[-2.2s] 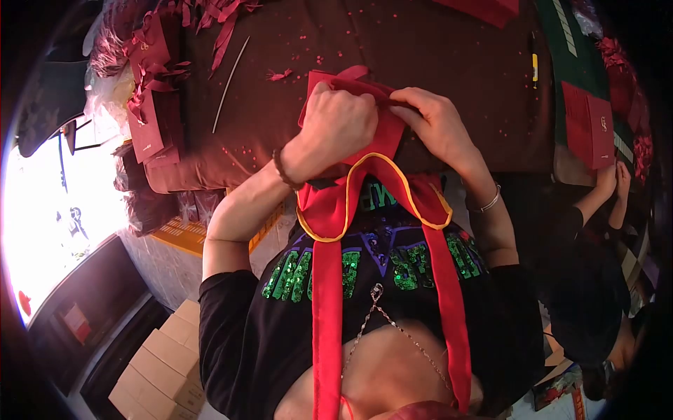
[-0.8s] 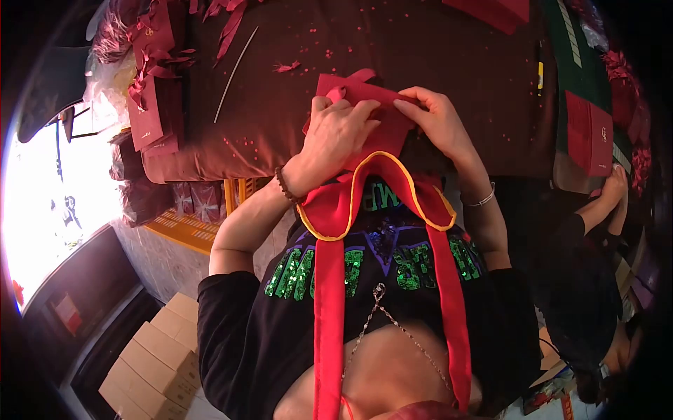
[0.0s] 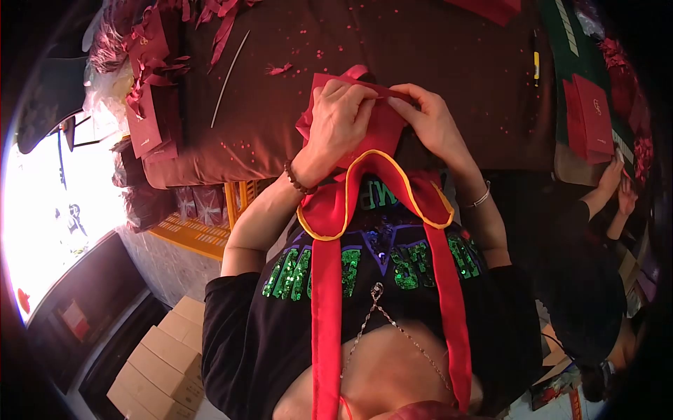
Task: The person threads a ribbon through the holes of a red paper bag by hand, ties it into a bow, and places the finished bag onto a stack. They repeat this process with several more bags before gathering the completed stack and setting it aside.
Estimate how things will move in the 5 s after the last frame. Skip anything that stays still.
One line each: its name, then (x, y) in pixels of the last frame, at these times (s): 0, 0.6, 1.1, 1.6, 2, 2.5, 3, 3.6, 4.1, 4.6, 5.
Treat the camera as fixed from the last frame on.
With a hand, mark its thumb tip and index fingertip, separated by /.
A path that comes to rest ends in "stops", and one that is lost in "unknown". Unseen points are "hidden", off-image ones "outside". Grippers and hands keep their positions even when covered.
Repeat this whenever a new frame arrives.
red paper gift bag: (364, 126) (363, 127) (362, 125) (360, 123) (356, 124) (346, 143) (340, 144) (333, 148) (331, 142) (371, 98) (349, 114)
red satin ribbon: (353, 72) (353, 73) (354, 74) (354, 72) (335, 91) (342, 138) (335, 141) (340, 144) (332, 67) (341, 20) (344, 39)
left hand: (371, 103)/(372, 95) (374, 108)/(376, 102) (375, 104)/(377, 98) (377, 100)/(386, 83) (377, 114)/(381, 90) (364, 100)/(359, 95) (360, 102)/(353, 107) (352, 83)/(355, 90) (311, 7)/(321, 5) (330, 42)/(338, 43) (238, 38)/(227, 37)
right hand: (391, 102)/(388, 94) (393, 103)/(389, 95) (393, 104)/(386, 95) (394, 107)/(393, 94) (393, 117)/(393, 105) (386, 120)/(384, 108) (372, 124)/(373, 107) (359, 131)/(361, 110) (364, 138)/(368, 113) (409, 63)/(417, 53) (372, 99)/(373, 95)

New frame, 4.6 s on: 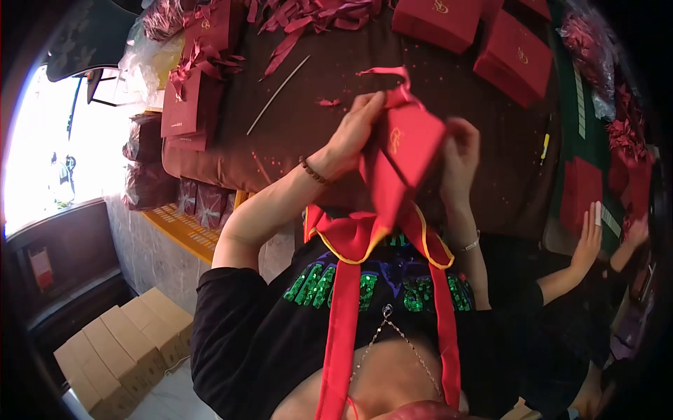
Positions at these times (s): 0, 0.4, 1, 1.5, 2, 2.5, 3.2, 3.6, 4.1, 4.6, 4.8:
red paper gift bag: (403, 152) (383, 162) (393, 161) (388, 167) (388, 174) (387, 176) (386, 175) (388, 175) stops
red satin ribbon: (397, 79) (397, 96) (403, 103) (404, 98) (401, 104) (400, 107) stops
red satin ribbon: (282, 50) (285, 42) (273, 55) (321, 117) (319, 119) (321, 119) (322, 117) (323, 117) (324, 117) (336, 116) (335, 115)
left hand: (385, 96)/(387, 97) (299, 61)/(289, 56) (205, 53)/(218, 24) (374, 141)/(372, 137) (384, 143)/(378, 141) (386, 144)/(378, 140) (379, 149)/(373, 144) (385, 142)/(378, 139) (384, 146)/(377, 145) (385, 156)/(387, 152) (389, 152)/(387, 148)
right hand: (442, 130)/(450, 123) (406, 154)/(408, 150) (433, 127)/(433, 119) (398, 145)/(409, 126) (395, 154)/(404, 134) (395, 156)/(402, 135) (395, 158)/(400, 136) stops

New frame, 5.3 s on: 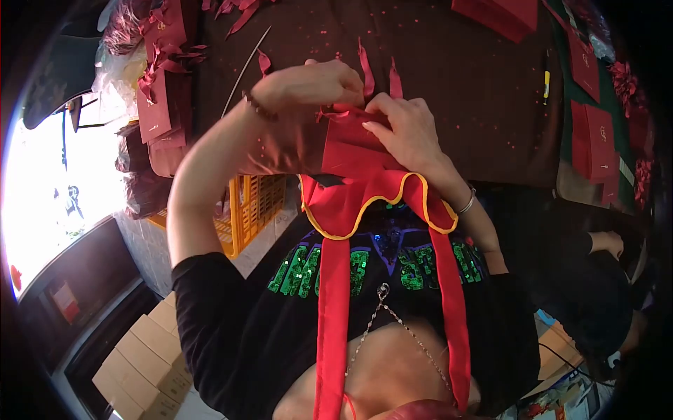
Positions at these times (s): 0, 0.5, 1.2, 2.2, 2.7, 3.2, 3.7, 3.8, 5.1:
red paper gift bag: (363, 147) (361, 148) (372, 143) (380, 139) (385, 140) (382, 135) (382, 138) stops
red satin ribbon: (366, 69) (386, 82) (388, 87) (389, 77) (384, 74) stops
red satin ribbon: (334, 110) (301, 63) (298, 72) (330, 86) (332, 107) (339, 110) (332, 115) stops
left hand: (355, 103)/(349, 106) (368, 90)/(368, 94) (357, 102)/(350, 99) (300, 44)/(302, 42) (398, 124)/(399, 115) (384, 165)/(398, 153) (400, 128)/(389, 130) (401, 127)/(389, 130) (385, 134)/(387, 133)
right hand: (368, 123)/(373, 110) (362, 132)/(365, 117) (410, 136)/(417, 119) (414, 128)/(420, 115) (410, 128)/(417, 115) (409, 128)/(417, 117) (412, 130)/(417, 118) (412, 130)/(418, 117) (413, 137)/(410, 126)

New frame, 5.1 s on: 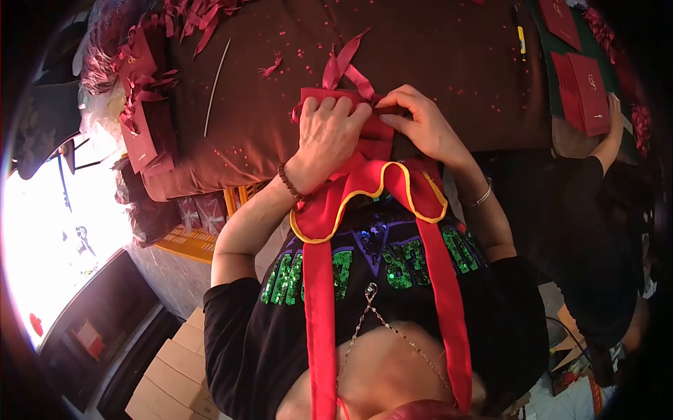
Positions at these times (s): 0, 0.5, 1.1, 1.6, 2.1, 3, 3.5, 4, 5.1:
red paper gift bag: (355, 128) (348, 145) (343, 143) (337, 141) (337, 140) (327, 140) (337, 104) (317, 103) (136, 137)
red satin ribbon: (343, 63) (342, 60) (346, 56) (348, 77) (345, 72) (330, 78) (336, 34) (312, 34) hidden
red satin ribbon: (297, 111) (334, 140) (335, 138) (324, 137) (327, 138) (324, 109) (352, 59) (341, 61) hidden
left hand: (356, 120)/(358, 119) (353, 95)/(349, 93) (360, 96)/(356, 101) (329, 54)/(330, 69) (318, 83)/(328, 59) (330, 31)/(329, 44) (275, 48)/(273, 37) (275, 89)/(289, 79) (130, 140)/(120, 123)
right hand: (385, 117)/(380, 106) (384, 121)/(377, 110) (378, 119)/(376, 108) (366, 123)/(367, 107) (365, 122)/(367, 105) (347, 131)/(351, 96) (360, 97)/(372, 67) (359, 74)/(357, 69) (324, 91)/(320, 85)

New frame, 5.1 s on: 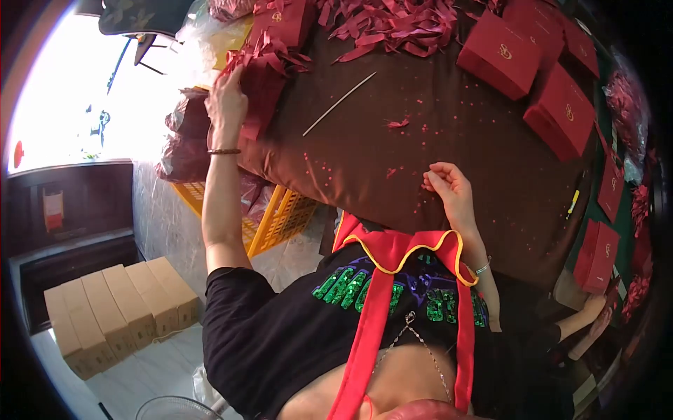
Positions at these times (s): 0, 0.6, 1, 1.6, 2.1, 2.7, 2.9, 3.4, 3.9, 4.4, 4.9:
stack of red paper bags with ribbons: (254, 97) (253, 98) (256, 103) (341, 97) (404, 120) (395, 119) (399, 128) (400, 135) stops
left hand: (237, 87)/(238, 64) (241, 93)/(235, 90) (245, 100)/(244, 95) (313, 102)/(308, 61) (357, 145)/(390, 77) (383, 160)/(338, 84) (383, 157)/(354, 89) (313, 148)/(326, 91) (325, 116)/(341, 102) (332, 138)/(344, 109) (341, 159)/(346, 111)
right hand: (432, 174)/(430, 166) (432, 173)/(429, 166) (433, 174)/(430, 167) (479, 128)/(470, 96) (468, 120)/(464, 97) (461, 89)/(429, 77) (462, 109)/(428, 92) (426, 174)/(428, 120) stops

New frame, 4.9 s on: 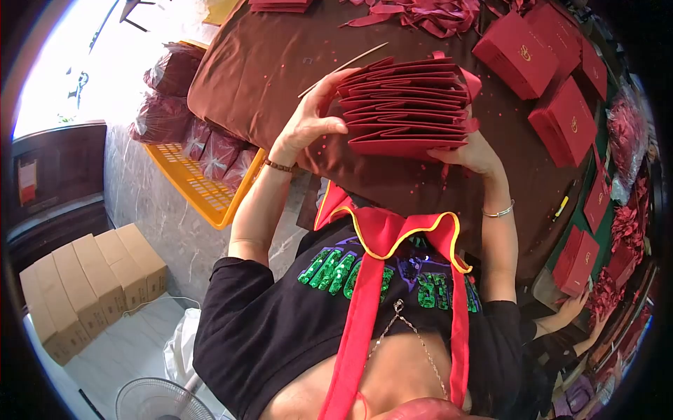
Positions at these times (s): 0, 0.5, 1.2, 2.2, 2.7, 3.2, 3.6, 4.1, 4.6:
stack of red paper bags with ribbons: (405, 108) (406, 105) (413, 101) (233, 35) (222, 32) (240, 25) stops
stack of red paper bags with ribbons: (280, 5) (280, 5) (280, 5) (280, 5) (280, 5) (280, 5) outside outside (427, 26)
left hand: (349, 123)/(357, 73) (339, 155)/(324, 54) (379, 149)/(373, 68) (215, 56)/(220, 39) (210, 54)/(215, 48) outside outside outside (373, 23)/(393, 34)
right hand: (430, 154)/(438, 98) (429, 152)/(436, 97) (418, 131)/(428, 99) (458, 119)/(462, 100) (443, 85)/(445, 81) (393, 64)/(393, 60) (395, 72)/(394, 68) (389, 49)/(387, 47) (438, 39)/(438, 21)

